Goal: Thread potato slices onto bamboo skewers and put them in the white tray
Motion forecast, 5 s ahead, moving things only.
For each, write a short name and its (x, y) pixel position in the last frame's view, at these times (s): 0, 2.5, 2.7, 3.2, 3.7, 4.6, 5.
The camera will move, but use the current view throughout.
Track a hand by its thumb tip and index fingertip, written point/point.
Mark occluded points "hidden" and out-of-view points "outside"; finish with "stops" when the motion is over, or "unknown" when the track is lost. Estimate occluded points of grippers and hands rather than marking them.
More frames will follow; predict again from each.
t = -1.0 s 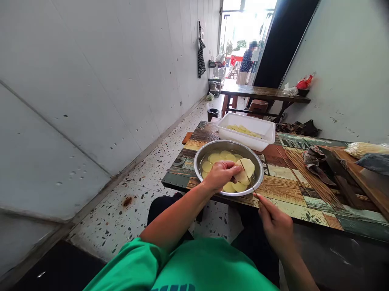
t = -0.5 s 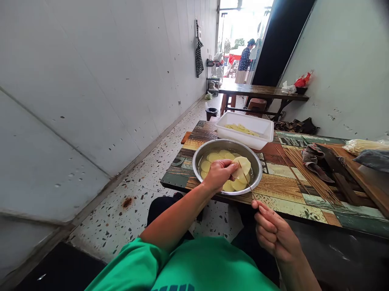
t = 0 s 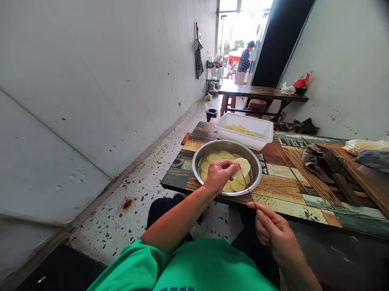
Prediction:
bamboo skewer: (251, 196) hidden (267, 163) (257, 172) (259, 170) (242, 180) (243, 181)
round potato slice: (241, 168) hidden (270, 177) (260, 182) (263, 184) (248, 193) (250, 194)
round potato slice: hidden hidden hidden hidden (229, 172) (223, 147) (224, 147)
left hand: (242, 164)/(240, 167) (253, 165)/(251, 163) (247, 182)/(246, 173) (232, 175)/(235, 170) (232, 181)/(236, 174) (222, 145)/(218, 145) (223, 146)/(220, 146)

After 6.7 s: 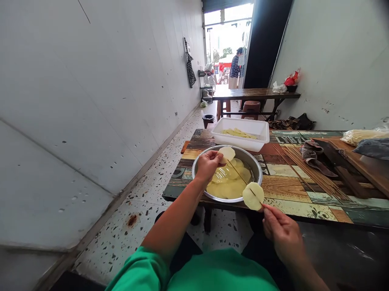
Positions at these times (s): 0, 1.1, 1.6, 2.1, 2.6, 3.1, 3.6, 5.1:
bamboo skewer: (247, 185) (252, 187) (255, 183) (254, 181) (253, 180) (252, 187) (242, 203) (259, 215)
round potato slice: (253, 196) (262, 200) (264, 197) (264, 196) (264, 195) (262, 202) (243, 210) (260, 228)
round potato slice: (227, 154) (231, 153) (230, 154) (230, 154) (228, 152) (228, 154) (225, 156) (248, 162)
left hand: (227, 153)/(222, 155) (227, 155)/(226, 155) (227, 154)/(223, 154) (228, 156)/(224, 155) (227, 154)/(223, 154) (228, 155)/(223, 156) (225, 156)/(222, 156) (245, 162)/(242, 167)
right hand: (262, 209)/(259, 208) (269, 218)/(266, 211) (274, 210)/(267, 208) unknown

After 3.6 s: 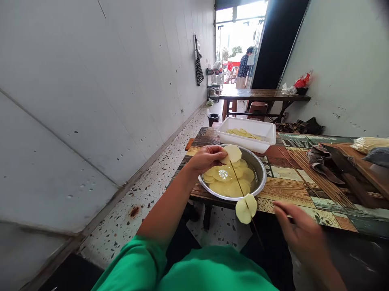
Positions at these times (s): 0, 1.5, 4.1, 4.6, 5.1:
bamboo skewer: (246, 201) (262, 214) hidden hidden hidden
round potato slice: (246, 209) (262, 227) hidden hidden hidden
round potato slice: (231, 154) (254, 161) hidden hidden hidden
round potato slice: hidden hidden hidden (233, 178) (226, 153)
left hand: (231, 154)/(228, 154) (251, 161)/(247, 166) (242, 192)/(250, 175) (232, 186)/(240, 178) (224, 151)/(220, 153)
right hand: (269, 209)/(263, 203) (254, 189)/(246, 188) unknown

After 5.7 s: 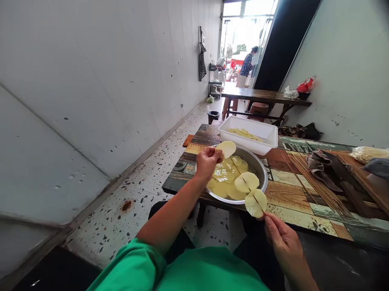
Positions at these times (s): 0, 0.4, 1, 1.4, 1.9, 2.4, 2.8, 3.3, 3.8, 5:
bamboo skewer: (249, 188) (249, 188) (254, 190) (258, 188) (258, 187) (258, 189) (260, 192) (260, 189) (256, 193) (269, 227)
round potato slice: (256, 203) (257, 204) (260, 203) (266, 205) (268, 204) (266, 205) (268, 208) (268, 205) (263, 210) (270, 240)
round potato slice: (247, 183) (247, 183) (251, 181) (253, 182) (256, 181) (256, 184) (257, 187) (257, 183) (252, 186) (259, 204)
round potato slice: (226, 150) (229, 151) (234, 154) (240, 151) (236, 149) (236, 152) (239, 155) (240, 154) (240, 155) (256, 164)
left hand: (225, 149)/(218, 151) (228, 152)/(221, 153) (236, 153)/(230, 154) (237, 154)/(234, 152) (238, 148)/(232, 148) (233, 150)/(233, 149) (237, 152)/(236, 153) (240, 153)/(239, 154) (240, 154)/(239, 155) (255, 161)/(249, 170)
right hand: (264, 217)/(256, 214) (266, 219)/(258, 217) (268, 219)/(263, 221) (277, 221)/(269, 228) (277, 222)/(269, 220) (275, 219)/(267, 220) (278, 221)/(268, 222) (277, 220)/(269, 223) (271, 223)/(264, 232) (256, 184)/(253, 192)

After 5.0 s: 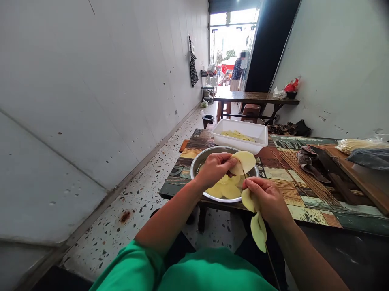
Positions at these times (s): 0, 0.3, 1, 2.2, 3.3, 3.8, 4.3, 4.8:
bamboo skewer: (258, 220) (258, 220) (260, 222) (263, 230) (268, 230) (260, 226) (253, 186) (253, 191)
round potato slice: (259, 231) (257, 228) (257, 230) (263, 239) (272, 245) (258, 226) (260, 202) (260, 205)
round potato slice: (249, 200) (247, 198) (246, 201) (251, 208) (258, 209) (250, 201) (247, 180) (247, 182)
round potato slice: (244, 162) (245, 167) (246, 170) (247, 172) (252, 175) (249, 172) (235, 156) (234, 160)
left hand: (241, 160)/(238, 168) (244, 164)/(239, 173) (242, 165)/(241, 172) (244, 167)/(243, 173) (246, 172)/(243, 183) (243, 167)/(242, 174) (233, 155)/(234, 157) (232, 159)/(234, 161)
right hand: (245, 181)/(243, 189) (245, 181)/(243, 190) (247, 185)/(248, 198) (249, 189)/(249, 201) (252, 188)/(252, 198) (255, 184)/(248, 186) (270, 215)/(262, 224) (269, 219)/(267, 230)

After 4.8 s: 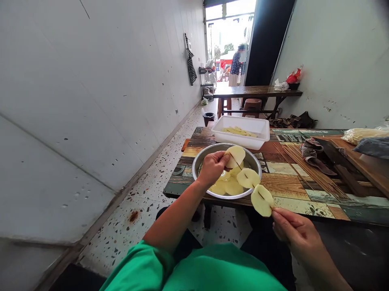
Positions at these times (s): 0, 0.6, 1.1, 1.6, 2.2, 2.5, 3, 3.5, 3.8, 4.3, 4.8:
bamboo skewer: (255, 187) (252, 182) (250, 177) (264, 132) (243, 130) hidden hidden hidden hidden hidden hidden
round potato slice: (262, 200) (257, 192) (258, 186) (267, 135) (247, 132) hidden hidden hidden hidden hidden hidden
round potato slice: (248, 178) (245, 172) (244, 171) (257, 128) (238, 129) hidden hidden hidden hidden hidden hidden
round potato slice: (235, 156) (235, 158) (230, 160) (248, 123) (227, 128) hidden hidden hidden hidden hidden hidden
bamboo skewer: hidden hidden hidden hidden hidden hidden (306, 157) (320, 137) (272, 176) (249, 183) (249, 181)
round potato slice: hidden hidden hidden hidden hidden hidden hidden (242, 171) (238, 172) (232, 147) (232, 146)
left hand: (232, 155)/(234, 158) (233, 154)/(233, 158) (220, 153)/(224, 161) (225, 172)/(226, 175) (225, 178)/(227, 181) (227, 184)/(227, 182) (223, 191)/(229, 177) (246, 177)/(248, 170) (246, 171)/(240, 168) (232, 142)/(226, 144) (232, 142)/(228, 143)
right hand: (272, 214)/(271, 225) (267, 205)/(259, 204) (270, 199)/(263, 192) (274, 140)/(271, 145) (264, 129)/(266, 128) (298, 163)/(303, 163) (299, 163)/(301, 161) (307, 152)/(307, 151) (277, 181)/(274, 177) (253, 194)/(247, 185) (252, 190)/(247, 182)

